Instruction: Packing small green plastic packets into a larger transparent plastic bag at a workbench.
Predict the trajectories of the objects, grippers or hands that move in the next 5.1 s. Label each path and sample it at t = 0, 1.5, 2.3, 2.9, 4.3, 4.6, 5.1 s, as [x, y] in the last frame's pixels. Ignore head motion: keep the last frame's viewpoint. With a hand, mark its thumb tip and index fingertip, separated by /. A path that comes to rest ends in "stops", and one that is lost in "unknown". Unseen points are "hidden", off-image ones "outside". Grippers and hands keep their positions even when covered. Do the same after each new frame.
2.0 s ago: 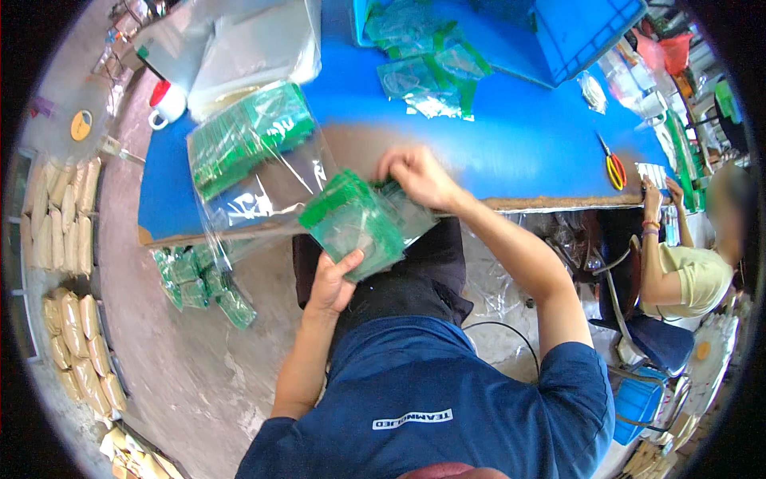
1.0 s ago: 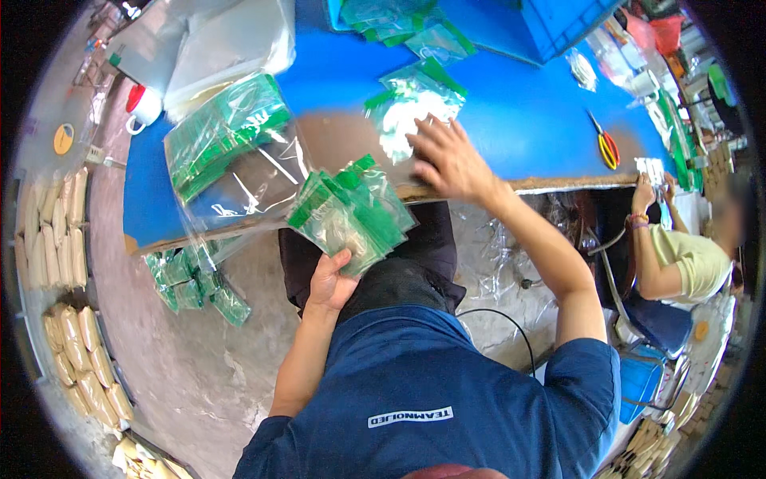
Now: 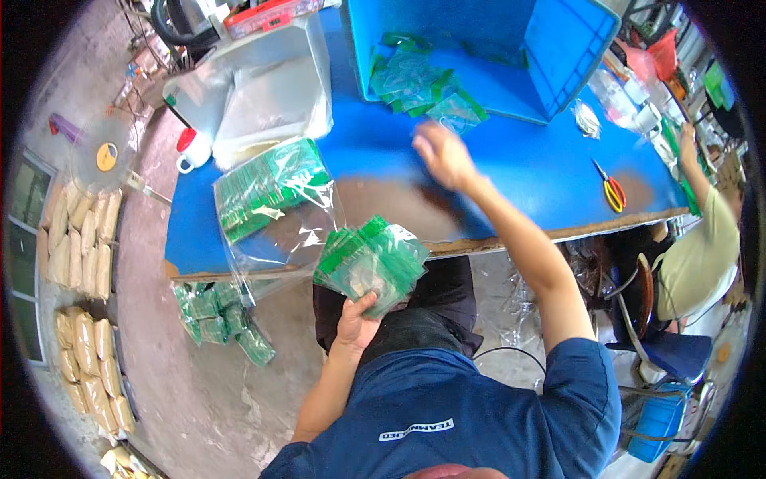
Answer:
stack of green packets: [371, 263] [368, 260] [372, 269] [381, 263] [373, 265] [360, 270] [351, 289]
few loose green-topped packets: [425, 93] [438, 183] [442, 191] [414, 211] hidden hidden hidden
left hand: [374, 297]/[373, 268] [365, 291]/[371, 268] [371, 300]/[372, 278] [377, 298]/[384, 276] [367, 297]/[372, 276] [361, 304]/[364, 277] [342, 325]/[352, 290]
right hand: [416, 154]/[423, 142] [428, 256]/[416, 232] [445, 234]/[446, 210] [441, 234]/[432, 217] [425, 191]/[427, 169] [404, 244]/[405, 241] [410, 269]/[401, 243]

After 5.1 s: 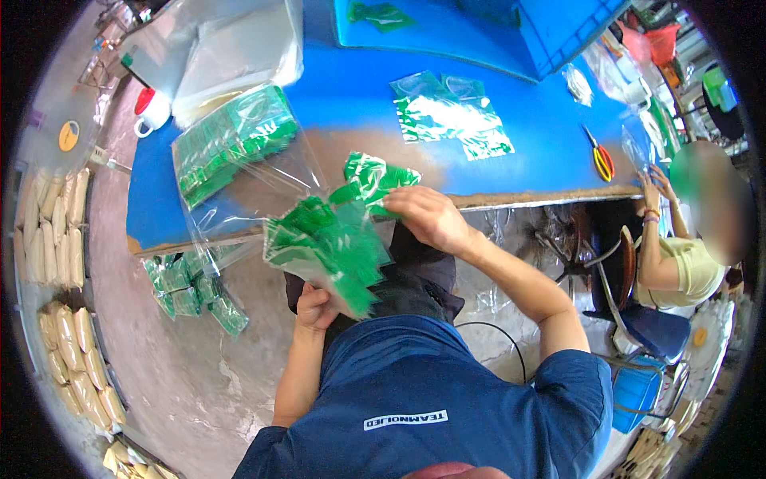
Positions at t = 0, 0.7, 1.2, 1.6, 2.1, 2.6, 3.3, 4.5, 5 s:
stack of green packets: [328, 254] [355, 189] [362, 164] [357, 156] [357, 161] [384, 171] [354, 238] [393, 136] [409, 147]
left hand: [320, 295]/[329, 255] [363, 235]/[353, 194] [362, 197]/[332, 121] [368, 196]/[320, 120] [373, 198]/[341, 137] [393, 213]/[370, 154] [344, 247]/[352, 187] [304, 183]/[298, 131] [258, 190]/[252, 173]
right hand: [393, 231]/[383, 203] [411, 182]/[409, 158] [367, 192]/[392, 112] [369, 194]/[389, 123] [371, 199]/[384, 135] [392, 217]/[405, 142] [390, 221]/[331, 255] [393, 167]/[440, 120] [411, 168]/[459, 126]

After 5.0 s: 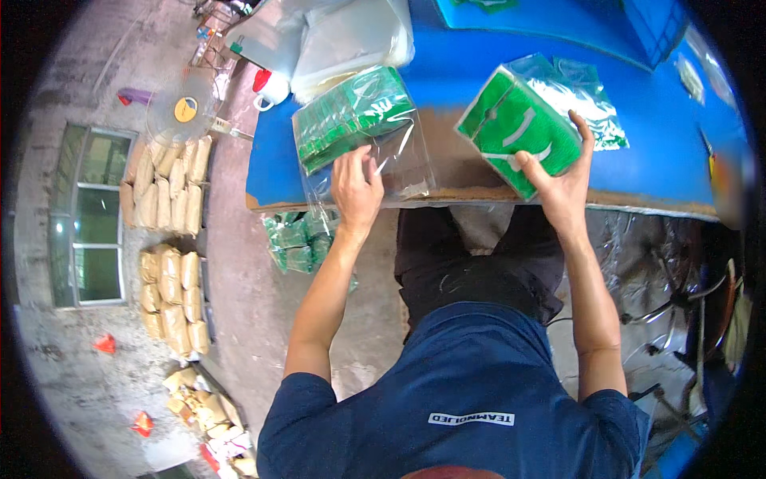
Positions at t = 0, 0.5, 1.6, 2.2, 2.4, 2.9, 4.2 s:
stack of green packets: [519, 132] [507, 153] [473, 173] [431, 107] [414, 120] hidden hidden
large clear bag of green packets: [358, 129] [354, 132] [381, 126] [393, 121] [390, 137] [405, 141] [441, 147]
left hand: [372, 162]/[366, 146] [326, 176]/[325, 165] [405, 146]/[403, 140] [439, 140]/[438, 131] [391, 142]/[368, 115] [340, 123]/[366, 112] [453, 151]/[453, 101]
right hand: [520, 154]/[570, 114] [516, 172]/[549, 131] [476, 162]/[463, 156] [417, 117]/[441, 106] [408, 126]/[429, 117] [422, 109]/[460, 96] [469, 212]/[474, 202]

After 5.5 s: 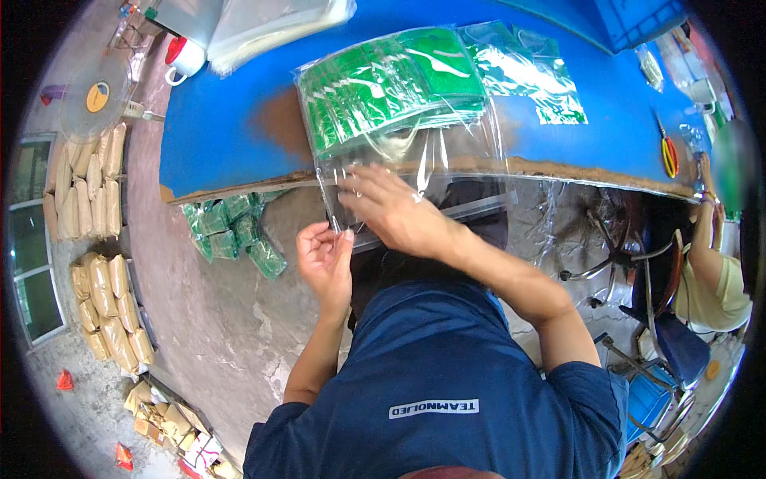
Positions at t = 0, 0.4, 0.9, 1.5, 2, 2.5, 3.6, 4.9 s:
large clear bag of green packets: [395, 114] [392, 113] [403, 118] [402, 122] [399, 116] [341, 31] [333, 57] [355, 135]
clear adhesive backing strip: [467, 210] [462, 207] [542, 221] hidden hidden hidden hidden hidden
left hand: [348, 235]/[326, 225] [312, 233]/[295, 216] [365, 111]/[329, 63] [291, 151]/[293, 139] [325, 204]/[329, 196] [158, 55]/[170, 44] [169, 62]/[185, 59] [223, 182]/[225, 182]
right hand: [366, 222]/[345, 197] [358, 247]/[361, 238] [577, 264]/[576, 264] [536, 190]/[533, 177] [509, 170]/[507, 159] outside outside [442, 84]/[459, 85]

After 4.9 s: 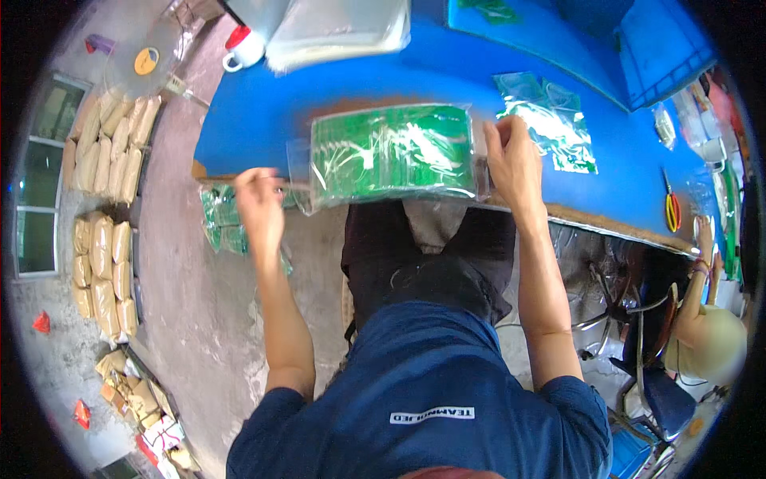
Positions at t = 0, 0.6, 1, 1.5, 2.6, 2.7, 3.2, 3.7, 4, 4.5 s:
large clear bag of green packets: [390, 153] [391, 185] [401, 186] [320, 268] hidden hidden hidden hidden hidden hidden
small bunch of green-topped clear packets: [551, 122] [551, 122] [551, 122] [551, 122] [551, 122] [535, 121] [488, 109] [468, 126] [451, 159] [434, 193]
left hand: [263, 166]/[264, 168] [338, 191]/[306, 183] [311, 192]/[340, 189] [284, 273]/[300, 253] [372, 237]/[367, 230] [405, 243]/[405, 232] [456, 261]/[460, 244] [415, 203]/[428, 206] [420, 202]/[427, 195] [423, 219]/[425, 207]
right hand: [477, 121]/[491, 124] [433, 134]/[485, 107] [440, 113]/[441, 124] [444, 230]/[447, 207] [559, 130]/[576, 113] [537, 110]/[550, 87] [497, 80]/[519, 77] [464, 154]/[489, 113] [454, 215]/[458, 164] [473, 222]/[480, 177]

